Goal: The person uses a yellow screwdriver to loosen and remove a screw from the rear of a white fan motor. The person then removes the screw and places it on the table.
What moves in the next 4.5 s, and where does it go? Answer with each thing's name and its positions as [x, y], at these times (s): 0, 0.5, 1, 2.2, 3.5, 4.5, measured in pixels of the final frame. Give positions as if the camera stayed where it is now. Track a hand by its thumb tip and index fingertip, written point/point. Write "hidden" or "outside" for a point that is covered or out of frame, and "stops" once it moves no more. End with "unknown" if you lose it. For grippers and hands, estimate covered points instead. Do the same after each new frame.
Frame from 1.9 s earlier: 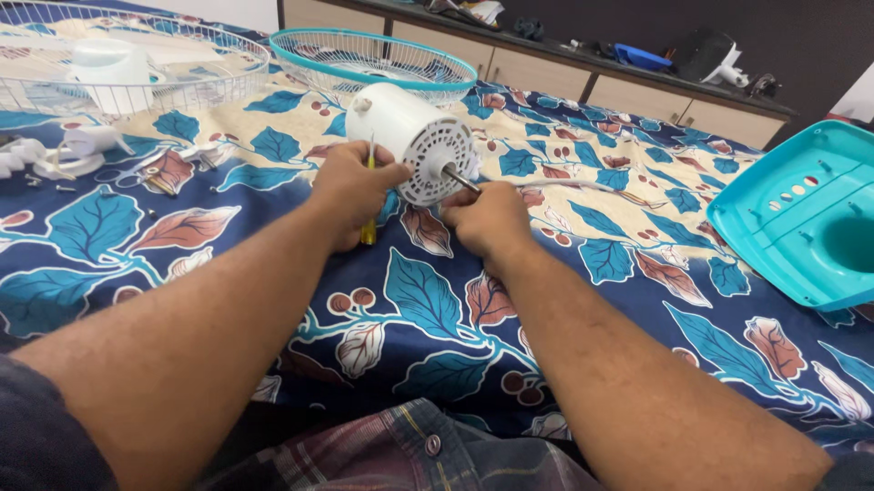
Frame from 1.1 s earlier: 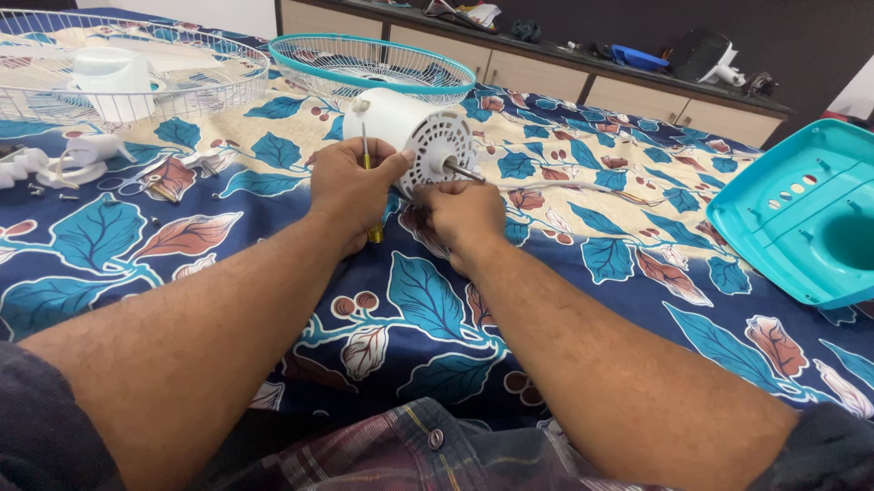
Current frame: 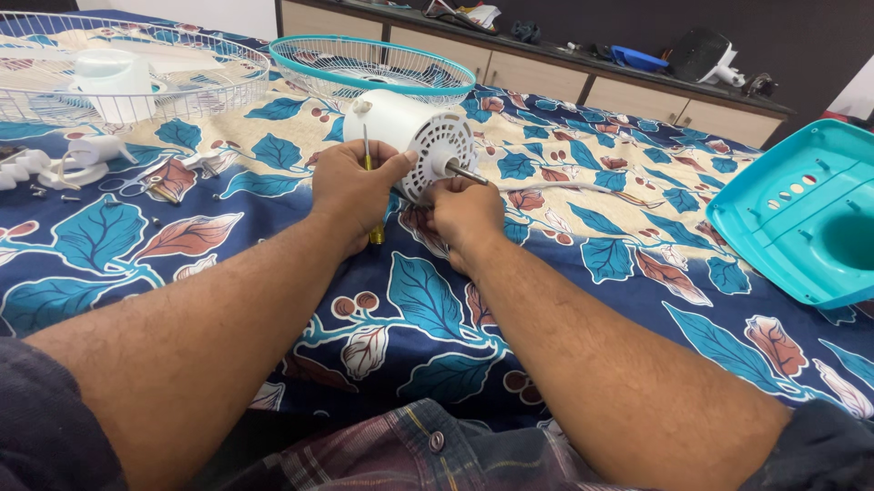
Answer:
right hand: [428, 187]/[427, 190] [426, 188]/[425, 191] [426, 186]/[424, 190] [430, 187]/[426, 196] [426, 198]/[428, 194] [449, 184]/[444, 193]

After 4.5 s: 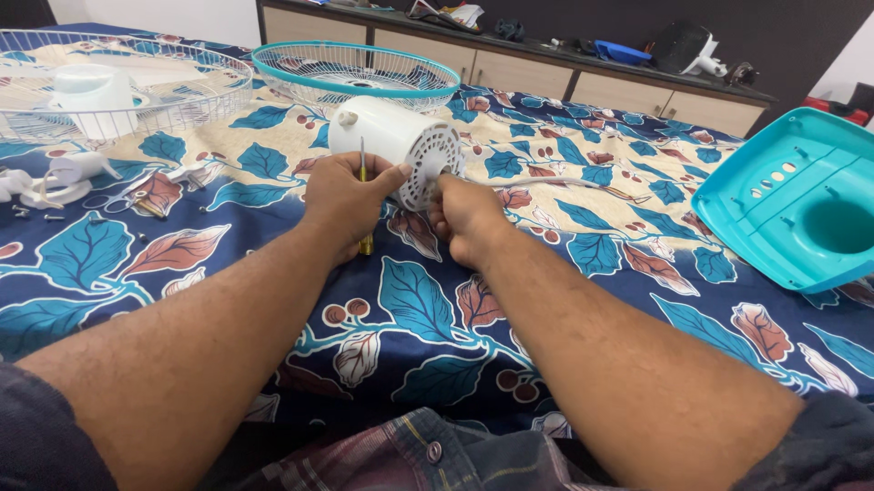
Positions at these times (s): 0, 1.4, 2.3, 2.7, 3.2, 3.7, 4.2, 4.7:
yellow screwdriver: [365, 205] [254, 157] [510, 177] [500, 185] [517, 174] [508, 178] [509, 179] [465, 196]
white fan motor: [396, 147] [397, 149] [397, 149] [397, 149] [397, 149] [389, 145] [377, 147] [372, 144]
left hand: [409, 171]/[395, 181] [207, 92]/[251, 111] [283, 253]/[277, 240] [243, 213]/[228, 209] [235, 198]/[211, 190] [447, 164]/[471, 181] [384, 176]/[391, 178] [344, 181]/[332, 159]
right hand: [436, 185]/[432, 194] [265, 198]/[281, 185] [505, 196]/[514, 196] [502, 204]/[509, 201] [504, 189]/[519, 182] [498, 192]/[514, 185] [502, 192]/[515, 189] [469, 179]/[459, 185]

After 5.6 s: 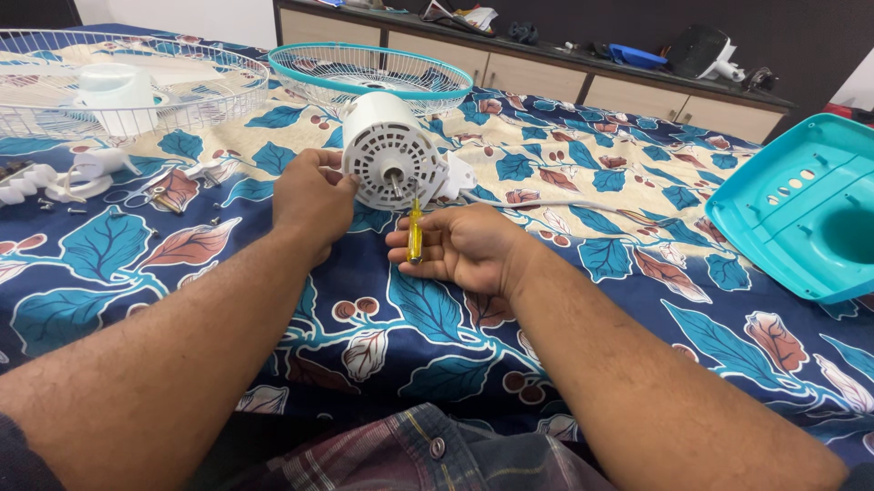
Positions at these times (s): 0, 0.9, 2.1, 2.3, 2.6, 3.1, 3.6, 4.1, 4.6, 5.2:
yellow screwdriver: [415, 232] [416, 220] [424, 203] [423, 211] stops
left hand: [355, 178]/[342, 167] [398, 202]/[377, 138] [433, 232]/[390, 127] [438, 244]/[395, 132] [440, 249]/[398, 127] [437, 251]/[401, 128] [434, 248]/[349, 121] [434, 248]/[348, 118] stops
right hand: [417, 214]/[402, 227] [420, 204]/[405, 214] [439, 195]/[418, 209] [423, 196]/[415, 203] [419, 199]/[411, 208] [414, 196]/[405, 206] [427, 186]/[411, 198] [432, 191]/[418, 201] [436, 199]/[416, 208] [430, 188]/[414, 203]

